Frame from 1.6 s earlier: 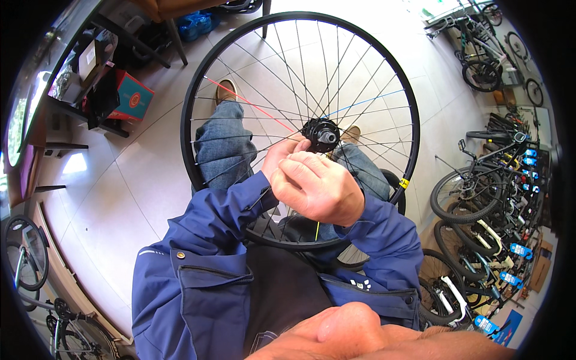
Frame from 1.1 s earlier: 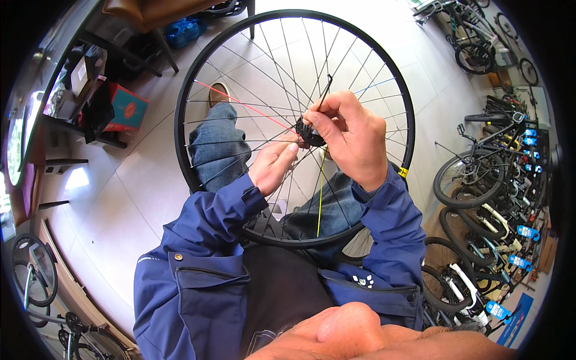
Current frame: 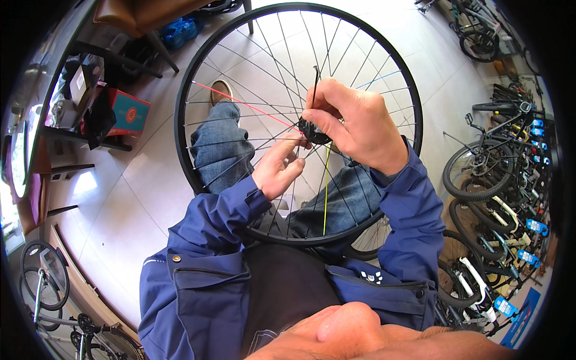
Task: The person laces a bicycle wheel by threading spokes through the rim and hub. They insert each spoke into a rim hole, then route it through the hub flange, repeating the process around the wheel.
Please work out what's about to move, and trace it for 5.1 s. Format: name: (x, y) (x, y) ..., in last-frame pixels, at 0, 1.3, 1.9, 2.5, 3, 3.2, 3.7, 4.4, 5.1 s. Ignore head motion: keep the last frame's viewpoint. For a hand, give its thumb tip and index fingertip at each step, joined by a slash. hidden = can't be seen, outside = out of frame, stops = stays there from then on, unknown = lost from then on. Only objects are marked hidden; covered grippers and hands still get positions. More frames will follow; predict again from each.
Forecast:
thin black spoke: (314, 95) (323, 111) (322, 100) (312, 104) (304, 105) (303, 104) (305, 104) (295, 170) (294, 176)
left hand: (302, 159)/(309, 138) (315, 160)/(314, 140) (315, 163)/(314, 145) (299, 151)/(308, 151) (300, 148)/(299, 161) (298, 148)/(300, 160) (300, 149)/(306, 154) (297, 159)/(301, 136) (295, 159)/(302, 142)
right hand: (307, 113)/(316, 104) (314, 127)/(316, 117) (310, 115)/(315, 105) (306, 119)/(313, 109) (306, 121)/(311, 110) (305, 121)/(310, 111) (305, 123)/(310, 112) (318, 141)/(316, 128) (368, 192)/(368, 177)

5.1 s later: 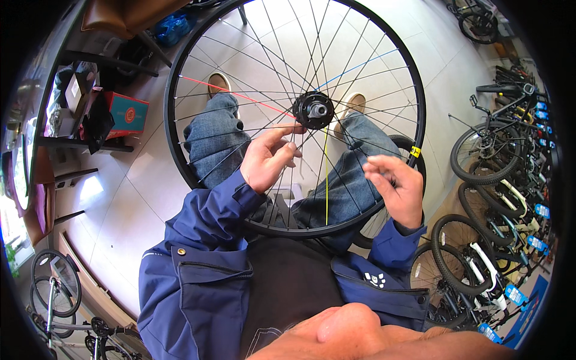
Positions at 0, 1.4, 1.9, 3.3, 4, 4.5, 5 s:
black bicycle wheel with red, blue and yellow spokes: (312, 110) (297, 102) (298, 105) (301, 105) (300, 105) (301, 102) (299, 95)
thin black spoke: (293, 164) (276, 148) (277, 162) (277, 164) (271, 164) (268, 162) (271, 156)
left hand: (292, 146)/(300, 129) (274, 157)/(275, 133) (270, 166)/(277, 139) (262, 154)/(276, 156) (269, 154)/(278, 156) (272, 150)/(274, 154) (273, 145)/(278, 148)
right hand: (372, 177)/(371, 161) (270, 157)/(267, 151) (272, 183)/(263, 178) (271, 181)/(262, 179) (261, 194)/(258, 195) (256, 195)/(250, 191) (254, 189)/(249, 187)

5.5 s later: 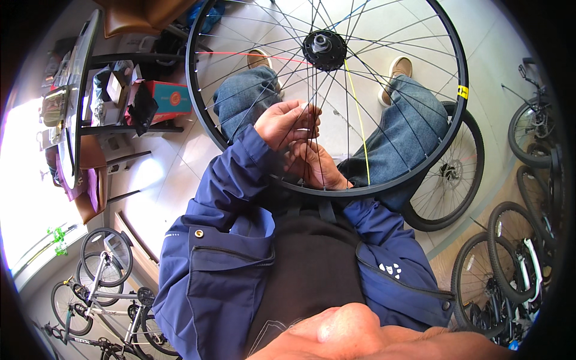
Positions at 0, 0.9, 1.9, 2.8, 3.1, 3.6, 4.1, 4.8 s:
black bicycle wheel with red, blue and yellow spokes: (325, 52) (324, 56) (318, 49) (323, 54) (322, 55) (322, 58) (333, 64) (334, 62)
left hand: (303, 105)/(315, 111) (301, 101)/(313, 97) (297, 99)/(309, 96) (301, 102)/(313, 101) (299, 105)/(311, 102) (295, 104)/(311, 107) (308, 118)/(311, 92) (334, 124)/(328, 120)
right hand: (305, 145)/(294, 152) (303, 139)/(298, 141) (299, 137)/(288, 144) (303, 153)/(295, 158) (303, 146)/(295, 148) (335, 144)/(327, 149) (345, 156)/(335, 164) (336, 159)/(323, 162)

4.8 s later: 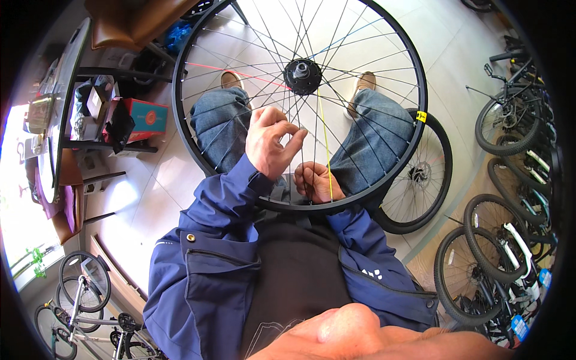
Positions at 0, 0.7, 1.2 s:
right hand: (306, 169)/(295, 173) (332, 205)/(330, 194) (309, 163)/(307, 174)

